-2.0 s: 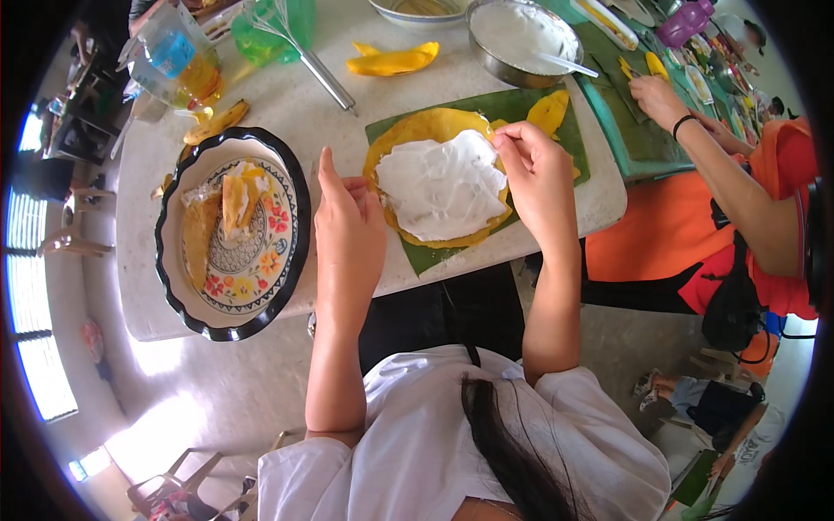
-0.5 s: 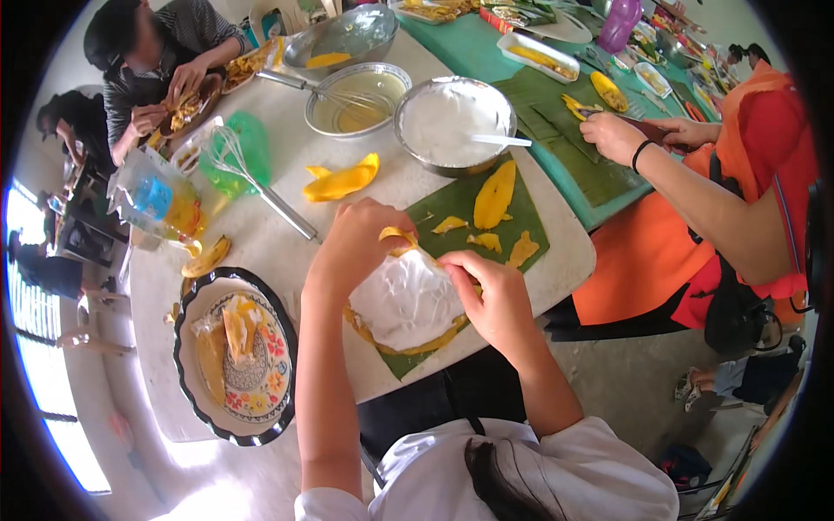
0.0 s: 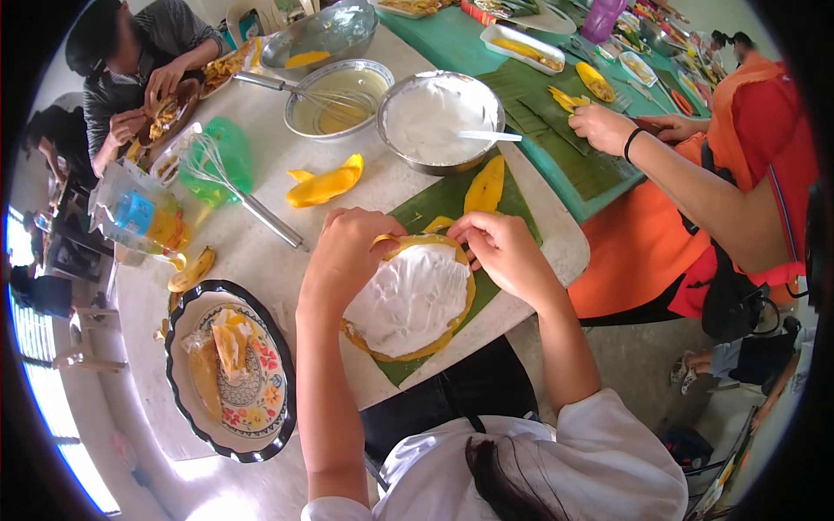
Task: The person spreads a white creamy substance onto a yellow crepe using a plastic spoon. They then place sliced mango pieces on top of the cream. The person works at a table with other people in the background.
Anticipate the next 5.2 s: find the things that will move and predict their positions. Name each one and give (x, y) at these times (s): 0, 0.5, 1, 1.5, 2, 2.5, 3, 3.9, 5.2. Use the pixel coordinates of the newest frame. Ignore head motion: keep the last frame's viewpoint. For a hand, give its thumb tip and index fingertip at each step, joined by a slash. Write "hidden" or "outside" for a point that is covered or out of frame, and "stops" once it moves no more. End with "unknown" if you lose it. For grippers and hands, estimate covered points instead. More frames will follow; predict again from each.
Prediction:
small mango strip: (477, 240) (477, 240) (477, 240) (477, 238) (478, 231) (483, 224) (483, 227) (486, 229) (493, 238)
right hand: (469, 233)/(455, 238) (481, 207)/(467, 202) (489, 243)/(499, 231) (482, 242)/(492, 234) (486, 233)/(496, 227) (491, 227)/(501, 223) (509, 225)/(516, 210) (490, 235)/(499, 230) (502, 238)/(509, 229)

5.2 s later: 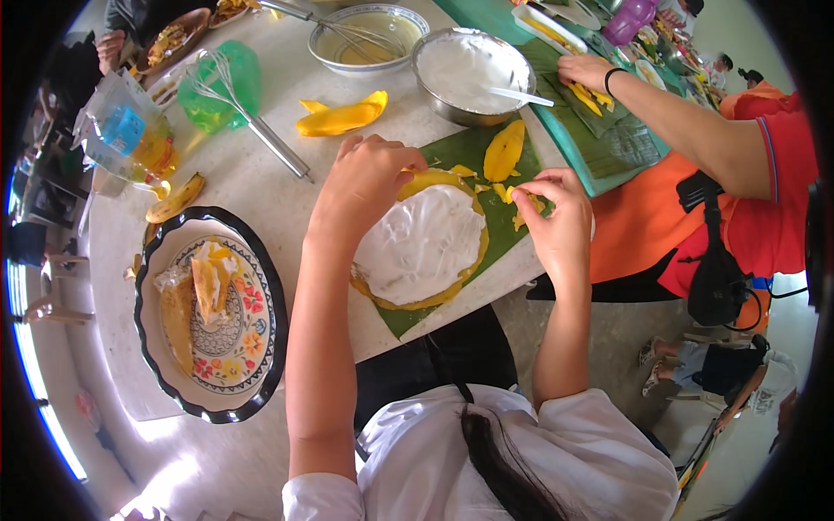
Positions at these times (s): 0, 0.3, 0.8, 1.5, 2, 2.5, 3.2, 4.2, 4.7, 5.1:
small mango strip: (508, 194) (502, 202) (502, 204) (508, 197) (512, 202) (507, 218) (483, 225) (359, 207) (347, 199) (360, 200)
left hand: (407, 178)/(417, 167) (407, 178)/(416, 169) (405, 178)/(414, 168) (409, 171)/(416, 162) (424, 151)/(441, 138) (389, 317)/(407, 299) (340, 310)/(353, 284) (333, 305)/(335, 291) (336, 304)/(335, 290) (340, 303)/(340, 288)
right hand: (517, 195)/(524, 189) (508, 203)/(515, 198) (511, 205)/(521, 201) (518, 199)/(527, 196) (523, 202)/(531, 199) (521, 218)/(528, 211) (499, 225)/(505, 218) (371, 201)/(377, 196) (358, 192)/(367, 188) (379, 195)/(388, 190)

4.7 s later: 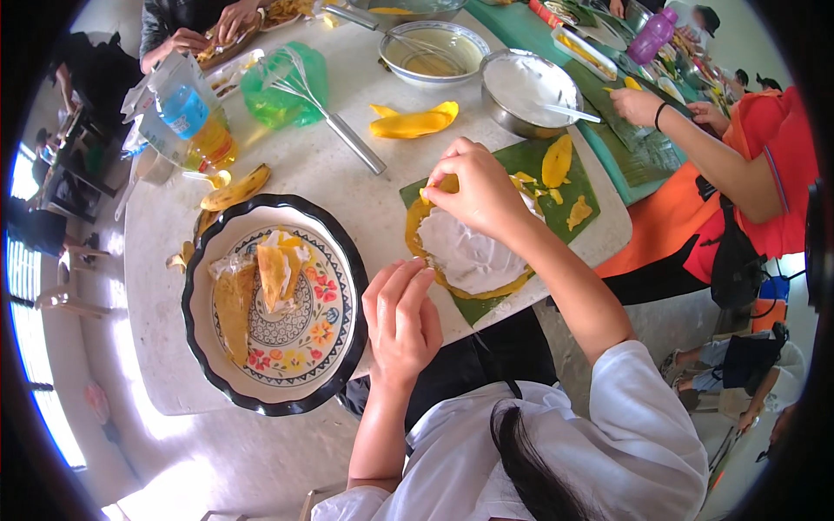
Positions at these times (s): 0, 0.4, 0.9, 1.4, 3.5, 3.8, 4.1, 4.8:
small mango strip: (425, 195) (436, 197) (437, 193) (436, 194) (439, 198) (443, 205) stops
right hand: (430, 191)/(438, 188) (448, 195)/(455, 191) (447, 188)/(452, 187) (446, 190)/(452, 189) (447, 203)/(455, 203) (457, 221)/(461, 218) (513, 208)/(511, 203) (521, 178)/(520, 168)

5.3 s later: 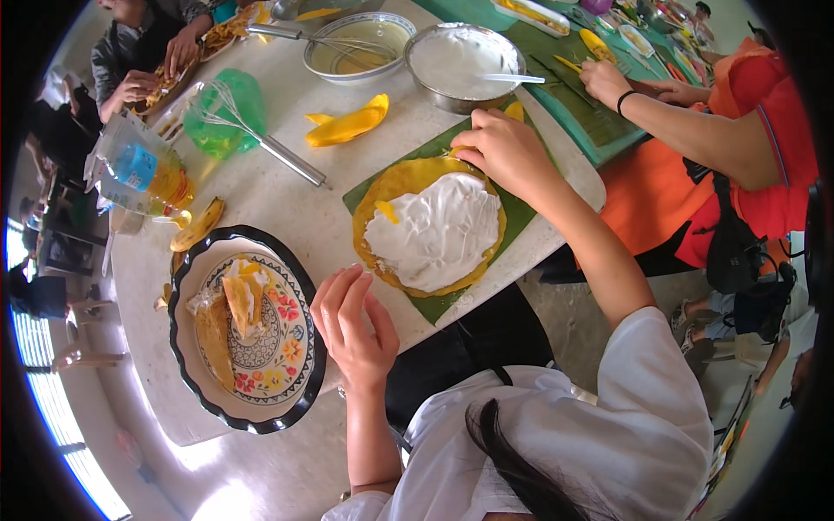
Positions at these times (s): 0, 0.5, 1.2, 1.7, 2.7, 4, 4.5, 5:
triangular mango slice: (455, 154) (462, 146) (466, 148) (462, 144) (463, 142) (443, 140) (429, 142) (429, 140)
left hand: (364, 294)/(363, 274) (364, 296)/(363, 275) (364, 293)/(363, 273) (368, 295)/(367, 275) (371, 293)/(370, 275) (413, 149)/(422, 132) (414, 149)/(423, 137) (415, 154)/(419, 141)
right hand: (465, 156)/(465, 147) (470, 150)/(477, 143) (475, 149)/(479, 142) (470, 151)/(474, 144) (472, 146)/(482, 145) (463, 144)/(469, 147) (456, 144)/(456, 147) (447, 142)/(455, 145)

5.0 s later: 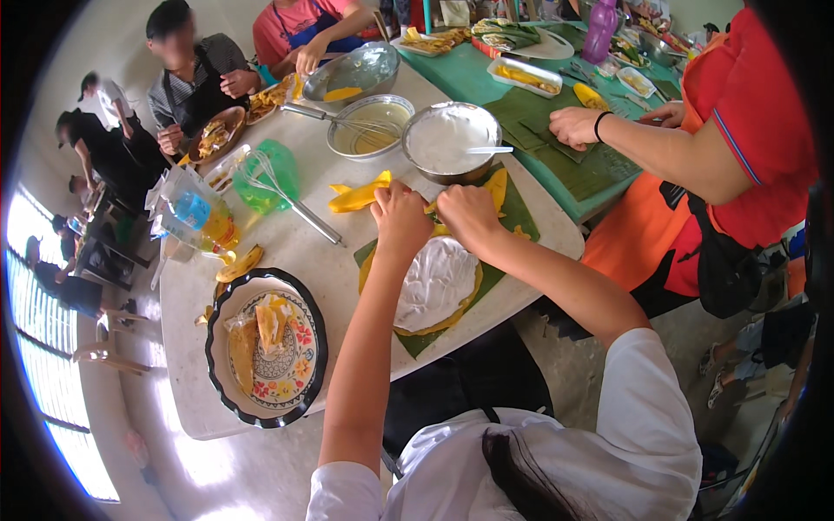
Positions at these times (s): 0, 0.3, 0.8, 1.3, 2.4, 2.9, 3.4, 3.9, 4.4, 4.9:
triangular mango slice: (431, 207) (430, 206) (432, 204) hidden (471, 276) (506, 277) (522, 262) stops
left hand: (419, 219)/(423, 208) (420, 219)/(424, 208) (422, 216)/(425, 206) (418, 214)/(427, 201) (384, 346)/(395, 332) (380, 345)/(387, 332) stops
right hand: (445, 208)/(452, 211) (446, 205)/(448, 208) (450, 206)/(450, 209) (440, 205)/(445, 202) (476, 286)/(482, 278) (521, 267)/(499, 275) (536, 256)/(519, 255) stops

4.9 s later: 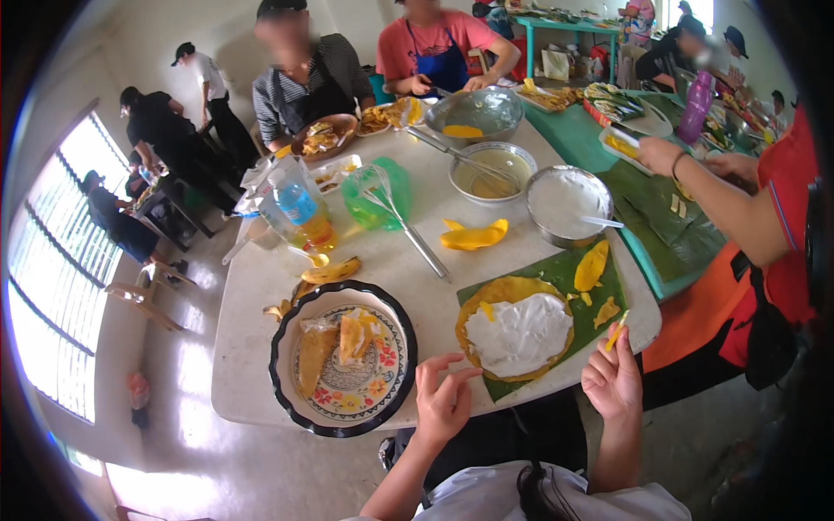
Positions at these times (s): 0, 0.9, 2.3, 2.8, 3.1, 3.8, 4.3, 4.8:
triangular mango slice: (615, 335) (509, 281) (504, 302) stops
tiny mango piece: (585, 298) (585, 298) (585, 298) (585, 298) (585, 298) (581, 292) (559, 292) (518, 295)
right hand: (626, 330)/(612, 325) (513, 287)/(515, 280) (507, 287)/(519, 288) (528, 271)/(542, 273) (570, 276)/(583, 270) (584, 298)/(592, 293) (560, 298)/(567, 293) (521, 298)/(527, 292)

